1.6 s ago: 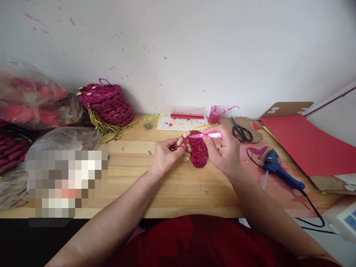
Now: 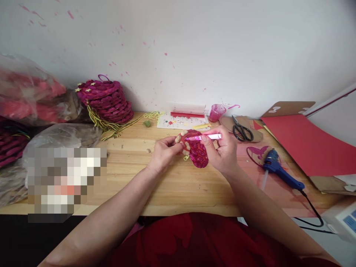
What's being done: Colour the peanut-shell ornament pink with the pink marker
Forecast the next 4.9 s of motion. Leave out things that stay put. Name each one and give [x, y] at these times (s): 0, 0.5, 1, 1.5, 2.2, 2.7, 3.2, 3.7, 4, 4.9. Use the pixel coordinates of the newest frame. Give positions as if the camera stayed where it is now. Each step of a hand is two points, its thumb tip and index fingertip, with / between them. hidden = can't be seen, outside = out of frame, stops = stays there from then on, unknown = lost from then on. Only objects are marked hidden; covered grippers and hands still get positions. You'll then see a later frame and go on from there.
pink and white marker: [205, 137] [205, 136] [208, 134] [207, 134] [200, 142] [198, 142] [200, 140] [204, 137] [204, 135] [208, 133]
right hand: [203, 136]/[205, 136] [204, 134]/[206, 135] [206, 132]/[208, 132] [205, 133]/[207, 133] [198, 141]/[197, 142] [196, 141]/[196, 143] [199, 141]/[199, 142] [204, 136]/[204, 137] [205, 135]/[205, 136] [207, 131]/[208, 132]

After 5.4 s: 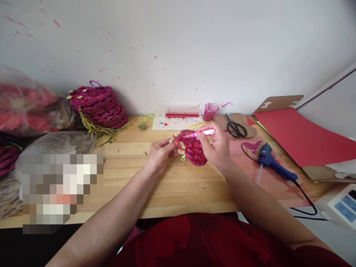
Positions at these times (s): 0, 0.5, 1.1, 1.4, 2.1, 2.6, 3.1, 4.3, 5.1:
pink and white marker: [199, 133] [199, 136] [200, 135] [200, 134] [203, 133] [201, 133] [197, 136] [196, 134] [211, 127]
right hand: [200, 132]/[200, 133] [199, 133]/[200, 135] [200, 133]/[201, 135] [201, 132]/[201, 133] [202, 130]/[203, 131] [201, 132]/[201, 132] [195, 136]/[195, 137] [197, 132]/[197, 133] [210, 128]/[211, 126]

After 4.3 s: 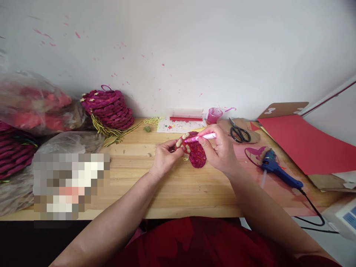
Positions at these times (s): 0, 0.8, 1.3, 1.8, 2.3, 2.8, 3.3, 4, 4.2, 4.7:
magenta peanut-shell ornament: [195, 150] [195, 144] [192, 137] [186, 137] [190, 137] [195, 141] [197, 150] stops
pink and white marker: [200, 138] [215, 131] [224, 129] [223, 128] [223, 127] [226, 130] [207, 139] [210, 139] [206, 138] [205, 139]
left hand: [188, 148]/[187, 146] [187, 143]/[184, 145] [182, 138]/[180, 142] [181, 138]/[179, 139] [182, 140]/[180, 141] [188, 138]/[181, 140] [189, 145]/[184, 145] stops
right hand: [201, 136]/[201, 137] [213, 132]/[214, 130] [217, 130]/[222, 128] unknown

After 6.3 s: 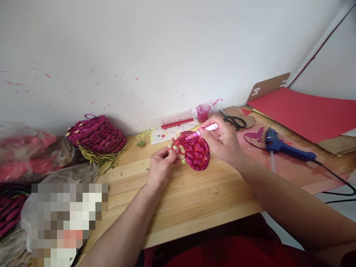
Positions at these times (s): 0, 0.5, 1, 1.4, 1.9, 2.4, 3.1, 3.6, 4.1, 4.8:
magenta peanut-shell ornament: [194, 151] [189, 149] [187, 145] [186, 145] [189, 147] [189, 146] [187, 147] [186, 146] [183, 144] [184, 141]
pink and white marker: [201, 131] [215, 105] [214, 100] [216, 99] [202, 111] [198, 127] [192, 134] [193, 135] [194, 135] [200, 129]
left hand: [182, 148]/[179, 152] [180, 146]/[178, 152] [179, 146]/[176, 152] [178, 146]/[175, 152] [180, 146]/[179, 151] [180, 149]/[179, 150] [178, 150]/[177, 156] [176, 150]/[178, 154] [176, 151]/[179, 151] [176, 149]/[178, 144]
right hand: [201, 128]/[202, 130] [214, 99]/[214, 105] [198, 107]/[206, 107] [201, 106]/[206, 106] [200, 100]/[203, 109] [196, 125]/[196, 126] [190, 134]/[190, 135] [190, 135]/[191, 136] [191, 136]/[190, 137] [196, 130]/[197, 132]

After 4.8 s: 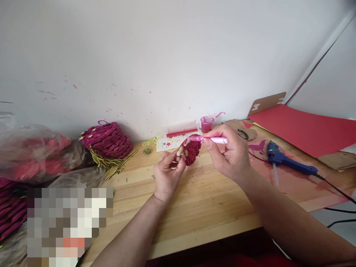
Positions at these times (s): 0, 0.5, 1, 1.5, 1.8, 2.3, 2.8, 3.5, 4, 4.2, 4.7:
pink and white marker: [208, 139] [207, 141] [205, 141] [206, 141] [209, 139] [207, 139] [207, 138] [205, 138] [203, 142] stops
left hand: [183, 157]/[184, 152] [181, 157]/[183, 156] [181, 156]/[183, 157] [181, 157]/[183, 156] [181, 157]/[183, 155] [181, 157]/[183, 157] [182, 156]/[182, 160] [184, 156]/[184, 156] [184, 155]/[183, 158] stops
right hand: [205, 140]/[206, 141] [205, 139]/[206, 142] [204, 139]/[206, 141] [205, 138]/[207, 141] [207, 136]/[209, 139] [205, 138]/[207, 141] [206, 137]/[206, 139] [205, 137]/[205, 140] [200, 141]/[200, 143] [198, 144]/[197, 145] [197, 143]/[197, 144]

